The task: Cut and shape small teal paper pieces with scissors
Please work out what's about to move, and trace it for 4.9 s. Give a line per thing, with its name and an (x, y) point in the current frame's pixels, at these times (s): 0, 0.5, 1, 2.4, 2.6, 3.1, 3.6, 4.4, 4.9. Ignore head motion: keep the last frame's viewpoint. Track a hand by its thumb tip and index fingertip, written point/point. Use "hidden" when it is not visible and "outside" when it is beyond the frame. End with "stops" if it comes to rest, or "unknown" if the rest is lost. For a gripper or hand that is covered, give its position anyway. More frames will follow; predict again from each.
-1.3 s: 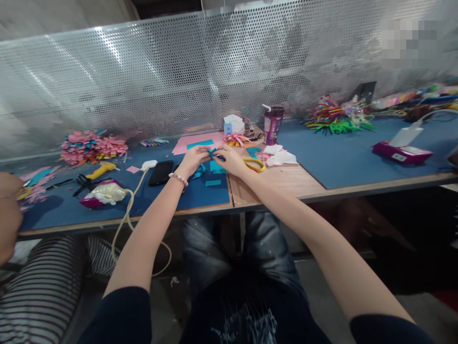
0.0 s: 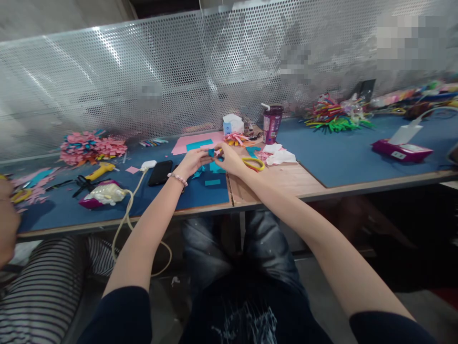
right hand: (216, 158)/(214, 150) (216, 157)/(212, 151) (216, 159)/(209, 153) (216, 155)/(217, 158) (218, 154)/(218, 159) (217, 152)/(217, 156) (219, 155)/(218, 157) (217, 154)/(212, 148) (216, 151)/(215, 153)

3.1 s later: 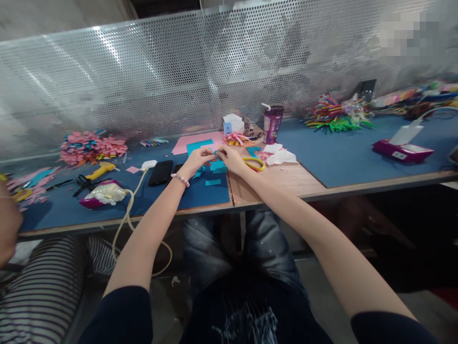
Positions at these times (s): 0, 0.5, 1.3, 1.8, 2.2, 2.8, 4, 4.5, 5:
left hand: (217, 157)/(214, 155) (219, 156)/(217, 158) (212, 148)/(211, 150) (213, 149)/(212, 150) (214, 147)/(217, 153) (218, 154)/(218, 151) (216, 152)/(216, 152) (217, 154)/(216, 155) (219, 155)/(217, 156)
right hand: (217, 152)/(217, 155) (220, 155)/(219, 157) (217, 154)/(212, 148) (216, 151)/(215, 153) (219, 152)/(219, 152) (220, 151)/(216, 145) (217, 151)/(218, 153) (217, 151)/(218, 154) (216, 152)/(218, 158)

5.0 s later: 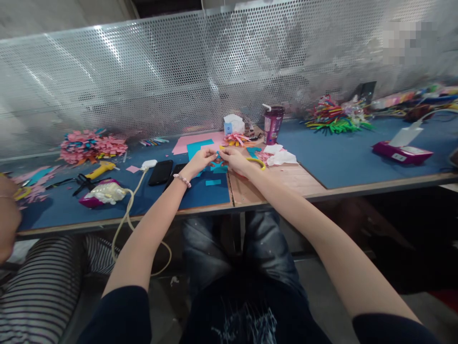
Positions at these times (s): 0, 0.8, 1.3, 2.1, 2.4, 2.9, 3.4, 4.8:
left hand: (219, 155)/(218, 156) (215, 151)/(214, 150) (213, 148)/(212, 147) (215, 149)/(215, 148) (213, 147)/(213, 151) stops
right hand: (216, 153)/(218, 158) (218, 151)/(215, 147) (220, 151)/(216, 145) (219, 150)/(219, 151) (218, 152)/(217, 151) stops

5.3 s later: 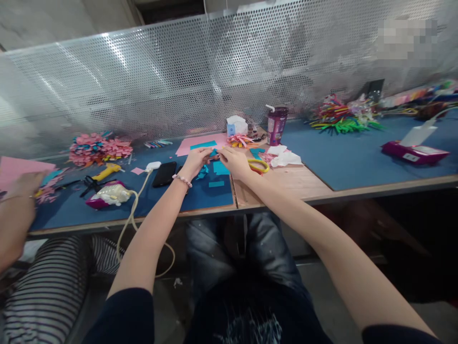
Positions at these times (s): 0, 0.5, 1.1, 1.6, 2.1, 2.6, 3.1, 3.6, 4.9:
right hand: (221, 155)/(217, 153) (224, 152)/(221, 151) (222, 155)/(222, 157) (223, 157)/(221, 158) (221, 160)/(218, 159) (219, 163)/(217, 162) (220, 162)/(217, 163) (223, 149)/(223, 158) (220, 154)/(223, 158)

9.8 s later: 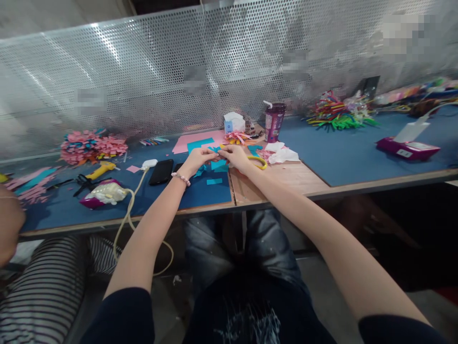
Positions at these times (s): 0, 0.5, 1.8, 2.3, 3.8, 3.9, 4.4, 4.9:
left hand: (218, 154)/(218, 157) (217, 153)/(219, 158) (214, 149)/(217, 156) (216, 153)/(217, 155) (219, 156)/(220, 160) (219, 156)/(220, 160) (215, 152)/(215, 155) (213, 149)/(212, 148)
right hand: (217, 151)/(220, 155) (217, 151)/(220, 155) (219, 149)/(219, 149) (217, 152)/(218, 150) (218, 152)/(224, 146) (218, 152)/(223, 145) (217, 152)/(220, 150) (220, 149)/(221, 150)

